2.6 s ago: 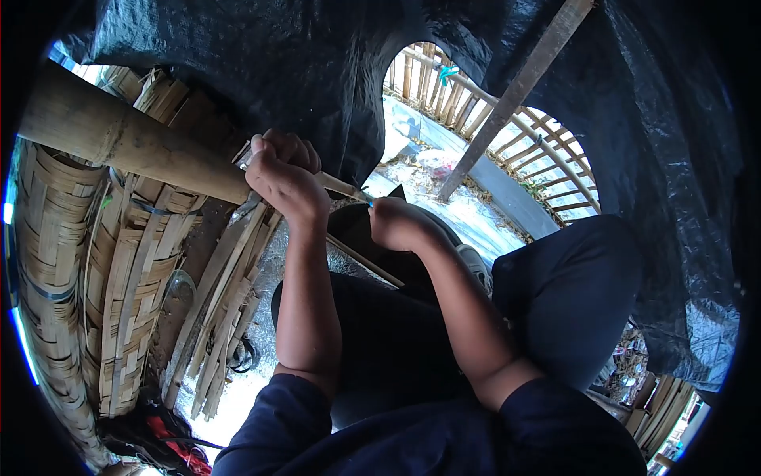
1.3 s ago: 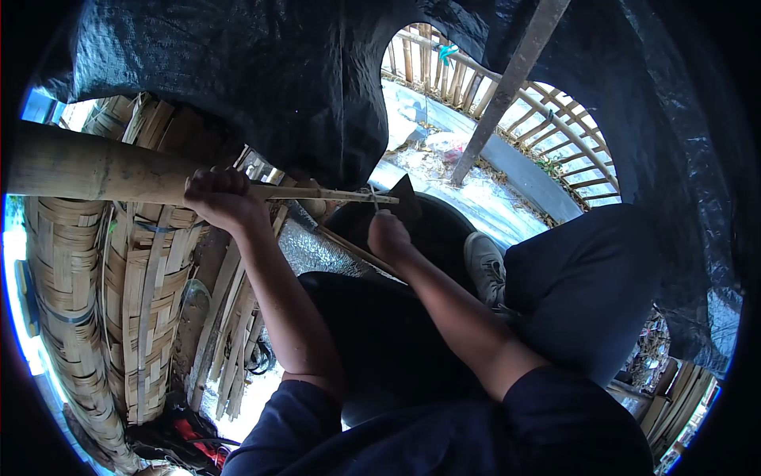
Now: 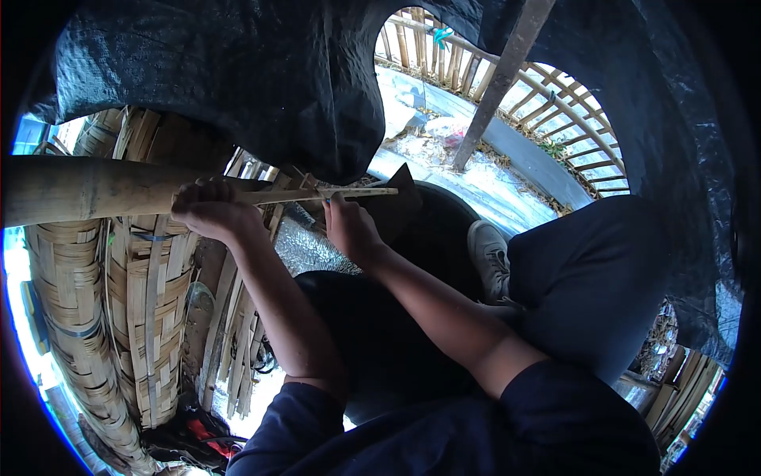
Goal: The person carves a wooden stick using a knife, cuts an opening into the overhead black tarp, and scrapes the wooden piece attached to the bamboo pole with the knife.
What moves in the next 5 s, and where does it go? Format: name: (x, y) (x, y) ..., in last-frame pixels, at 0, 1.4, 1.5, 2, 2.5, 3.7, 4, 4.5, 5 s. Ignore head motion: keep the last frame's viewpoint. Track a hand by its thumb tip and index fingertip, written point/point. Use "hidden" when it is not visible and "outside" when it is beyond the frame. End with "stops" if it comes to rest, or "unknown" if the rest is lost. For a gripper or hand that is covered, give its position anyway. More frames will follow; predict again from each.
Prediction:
small knife with blue handle: (325, 195) (323, 192) (326, 197) (349, 197) (326, 205) (360, 187) (334, 188) stops
left hand: (175, 201)/(200, 204) (185, 185)/(207, 195) (189, 185)/(209, 195) (192, 178)/(212, 195) (179, 197)/(200, 203) (198, 172)/(217, 193) (183, 181)/(201, 196) unknown
right hand: (325, 205)/(332, 205) (334, 219)/(334, 216) (338, 227)/(339, 226) (359, 225)/(358, 224) (333, 229)/(334, 222) (361, 200)/(365, 205) (341, 201)/(345, 207) (343, 204)/(347, 207) (335, 200)/(343, 201)

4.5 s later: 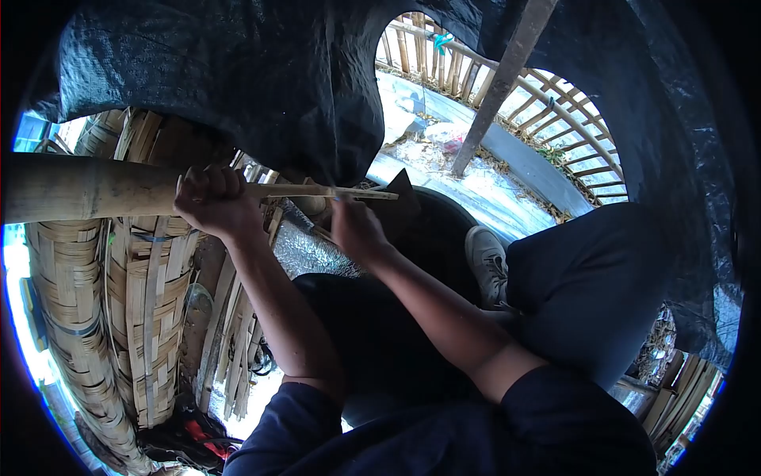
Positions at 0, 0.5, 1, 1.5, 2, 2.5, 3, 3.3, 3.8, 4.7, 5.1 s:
small knife with blue handle: (334, 192) (328, 190) (357, 194) (379, 198) (359, 191) (320, 187) (328, 192) (318, 189) (312, 183) (335, 189) (333, 183)
right hand: (341, 208)/(346, 211) (334, 204)/(341, 206) (376, 218)/(380, 224) (373, 211)/(379, 217) (357, 204)/(363, 211) (331, 199)/(334, 204) (331, 201)/(337, 207) (329, 202)/(328, 198) (322, 197)/(326, 205) (344, 202)/(344, 204) (338, 194)/(342, 200)

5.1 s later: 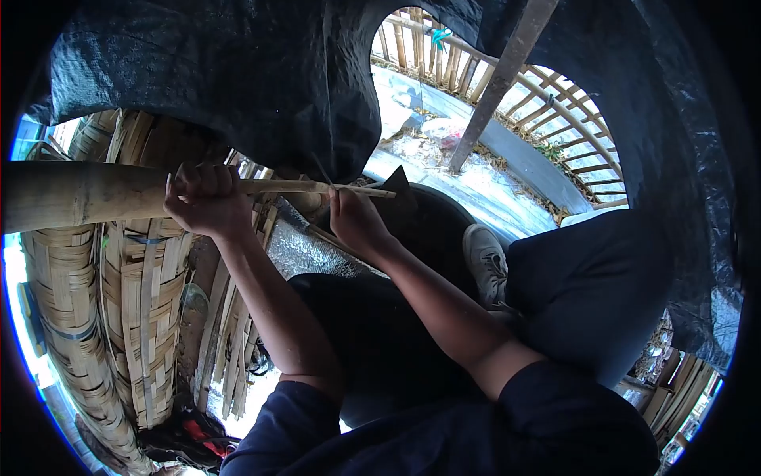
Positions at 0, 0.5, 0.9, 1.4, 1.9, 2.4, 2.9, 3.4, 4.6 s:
thin wooden stick: (294, 186) (297, 186) (295, 188) (299, 187) (299, 185) (297, 182) (291, 185) (288, 190) (267, 211)
small knife with blue handle: (328, 182) (356, 187) (331, 186) (386, 192) (391, 196) (361, 190) (350, 189) (393, 204) (417, 210)
right hand: (334, 194)/(337, 199) (355, 198)/(358, 202) (337, 199)/(340, 207) (382, 203)/(385, 206) (392, 199)/(392, 208) (364, 199)/(367, 204) (355, 197)/(356, 205) (393, 215)/(398, 221) (422, 211)/(424, 218)

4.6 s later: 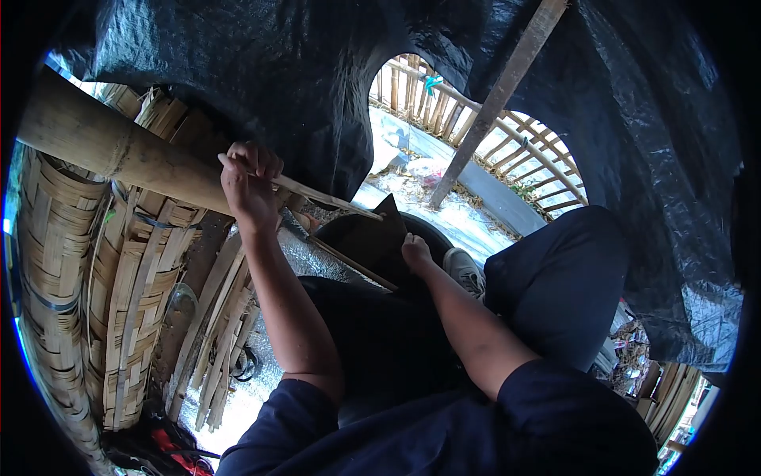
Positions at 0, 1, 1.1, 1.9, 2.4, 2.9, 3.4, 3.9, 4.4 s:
thin wooden stick: (309, 192) (315, 192) (320, 193) (332, 183) (335, 183) (313, 179) (312, 195) (318, 191) (335, 189)
small knife with blue handle: (404, 232) (389, 224) (391, 227) (388, 224) (386, 222) (399, 241) (402, 228) (420, 222) (413, 212)
left hand: (223, 152)/(252, 164) (242, 155)/(264, 175) (245, 154)/(268, 178) (258, 137)/(288, 167) (253, 141)/(284, 168) (227, 150)/(257, 172) (243, 163)/(265, 174) (265, 152)/(282, 176) (259, 157)/(283, 178)
right hand: (410, 231)/(410, 240) (394, 234)/(397, 237) (394, 236)/(398, 239) (389, 232)/(393, 236) (385, 229)/(389, 233) (400, 247)/(405, 249) (411, 232)/(409, 243) (424, 226)/(422, 235) (415, 211)/(409, 226)

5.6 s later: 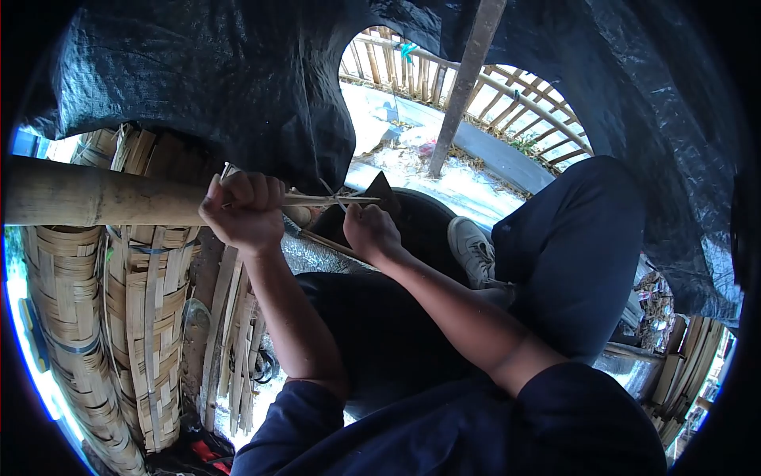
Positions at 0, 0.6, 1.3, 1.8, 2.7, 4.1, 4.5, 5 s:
thin wooden stick: (307, 200) (303, 206) (292, 198) (315, 186) (315, 185) (297, 183) (298, 182) (292, 186)
small knife with blue handle: (338, 200) (354, 189) (335, 190) (354, 196) (380, 204) (375, 199) (371, 201) (355, 190)
left hand: (209, 184)/(238, 208) (231, 176)/(264, 201) (192, 194)/(225, 212) (199, 184)/(224, 205) (192, 179)/(220, 198) (191, 167)/(217, 187) (192, 168)/(216, 187) (186, 174)/(208, 193)
right hand: (356, 206)/(360, 225) (361, 194)/(369, 201) (342, 194)/(350, 205) (362, 198)/(365, 217) (386, 202)/(387, 216) (374, 200)/(378, 211) (380, 201)/(381, 216) (355, 195)/(363, 214)

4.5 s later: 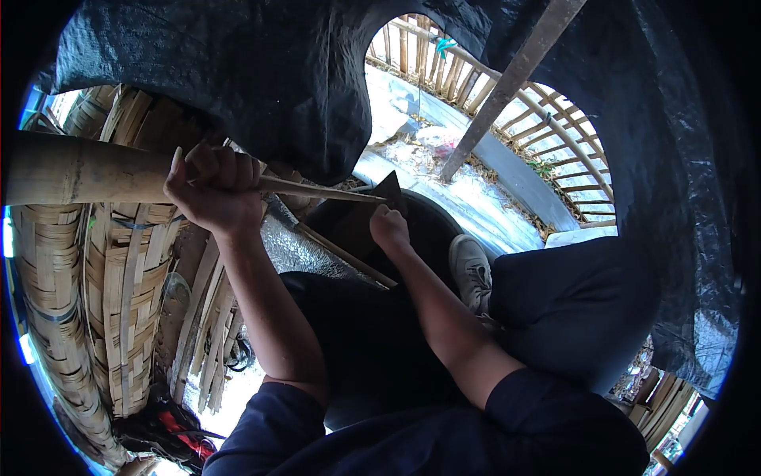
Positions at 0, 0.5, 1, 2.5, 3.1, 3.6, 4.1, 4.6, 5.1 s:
thin wooden stick: (302, 189) (294, 190) (291, 190) (283, 192) (279, 196) (275, 199) (269, 197) (277, 193) (285, 208)
small knife with blue handle: (378, 203) (363, 188) (343, 183) (316, 173) (362, 187) (365, 186) (297, 177) (303, 184) (316, 179)
left hand: (176, 157)/(203, 183) (170, 161)/(194, 186) (161, 164)/(188, 183) (167, 167)/(203, 186) (166, 172)/(199, 190) (167, 170)/(202, 187) (160, 178)/(191, 192) (167, 172)/(199, 187) (190, 161)/(232, 184)
right hand: (388, 206)/(386, 220) (362, 196)/(367, 215) (351, 191)/(356, 219) (323, 184)/(334, 219) (361, 194)/(368, 216) (368, 186)/(374, 207) (311, 178)/(325, 219) (306, 199)/(325, 238) (331, 174)/(360, 217)

